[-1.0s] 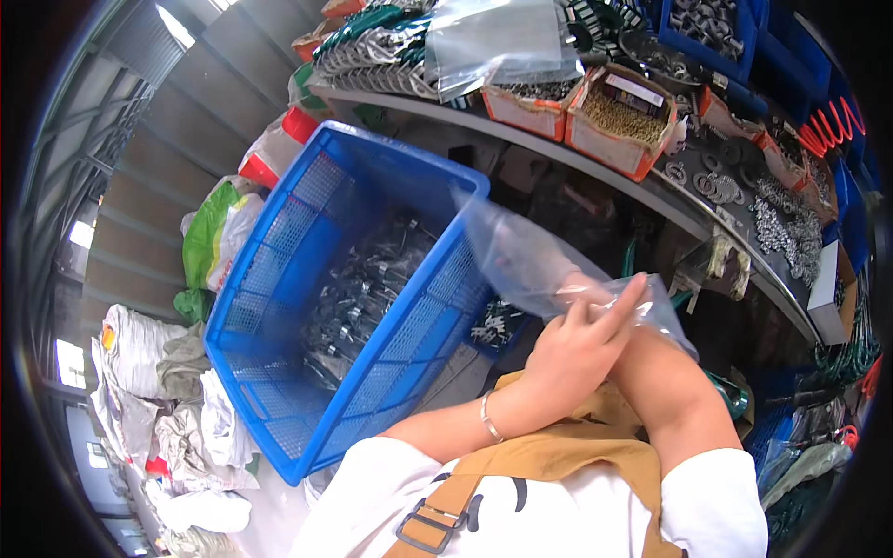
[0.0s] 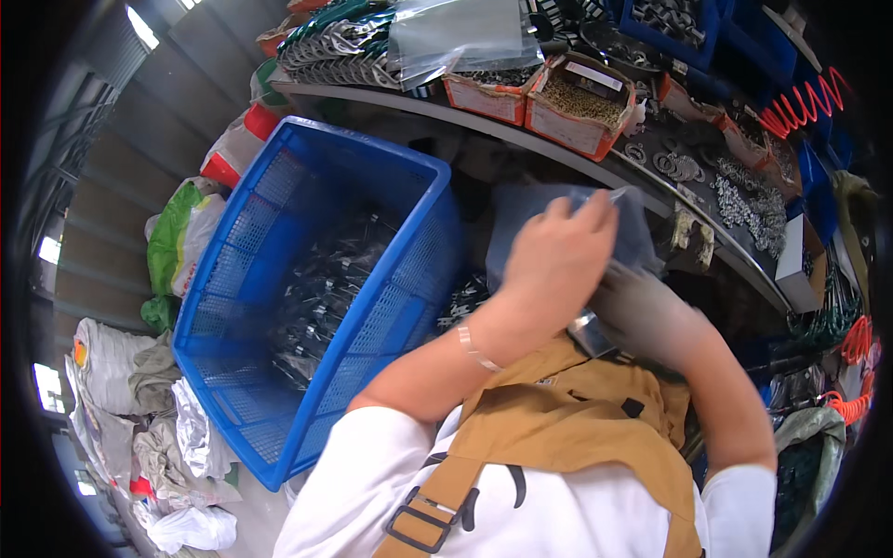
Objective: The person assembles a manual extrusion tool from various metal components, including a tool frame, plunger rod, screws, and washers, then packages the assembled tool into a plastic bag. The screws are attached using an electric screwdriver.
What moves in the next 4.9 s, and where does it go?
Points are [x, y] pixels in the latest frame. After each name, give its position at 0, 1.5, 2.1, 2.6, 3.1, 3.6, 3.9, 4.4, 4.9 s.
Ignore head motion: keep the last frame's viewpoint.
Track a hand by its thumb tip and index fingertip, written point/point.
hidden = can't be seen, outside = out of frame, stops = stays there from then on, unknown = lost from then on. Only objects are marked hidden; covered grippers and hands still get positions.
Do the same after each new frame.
green metal caulking gun: [592, 332] [470, 172] [452, 145] [467, 124] [483, 148] [496, 165] [565, 179] [607, 207] [612, 185]
clear plastic bag: [565, 223] [384, 180] [368, 115] [407, 63] [429, 92] [441, 114] [481, 150] [523, 161] [538, 126]
left hand: [587, 248]/[604, 212] [356, 137]/[377, 82] [380, 80]/[407, 5] [482, 174]/[523, 137] [395, 155]/[377, 160] [429, 222]/[421, 229] [428, 238]/[430, 226] [487, 246]/[510, 226] [514, 248]/[536, 265]
right hand: [604, 316]/[580, 300] [545, 266]/[509, 261] [514, 227]/[486, 216] [525, 227]/[490, 220] [542, 250]/[502, 226] [557, 262]/[517, 241] [641, 283]/[580, 276] [653, 331]/[602, 307] [641, 328]/[602, 287]

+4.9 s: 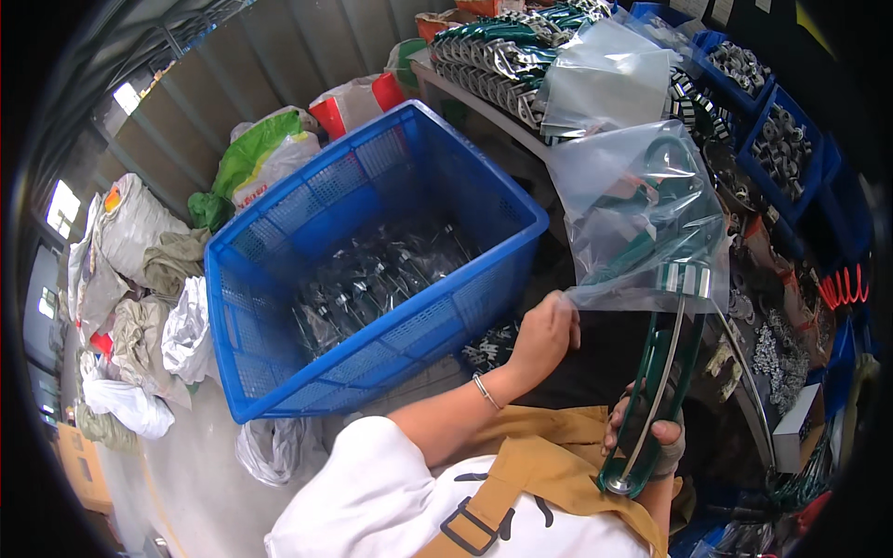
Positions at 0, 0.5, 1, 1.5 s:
green metal caulking gun: [681, 300] [698, 293] [689, 287] [733, 294]
clear plastic bag: [642, 223] [654, 255] [652, 270] [694, 293]
left hand: [577, 318]/[586, 341] [594, 382]/[580, 368] [631, 392]/[645, 376] [606, 415]/[613, 404]
right hand: [653, 428]/[635, 382] [681, 420]/[645, 380] [675, 400]/[652, 361] [702, 411]/[674, 362]

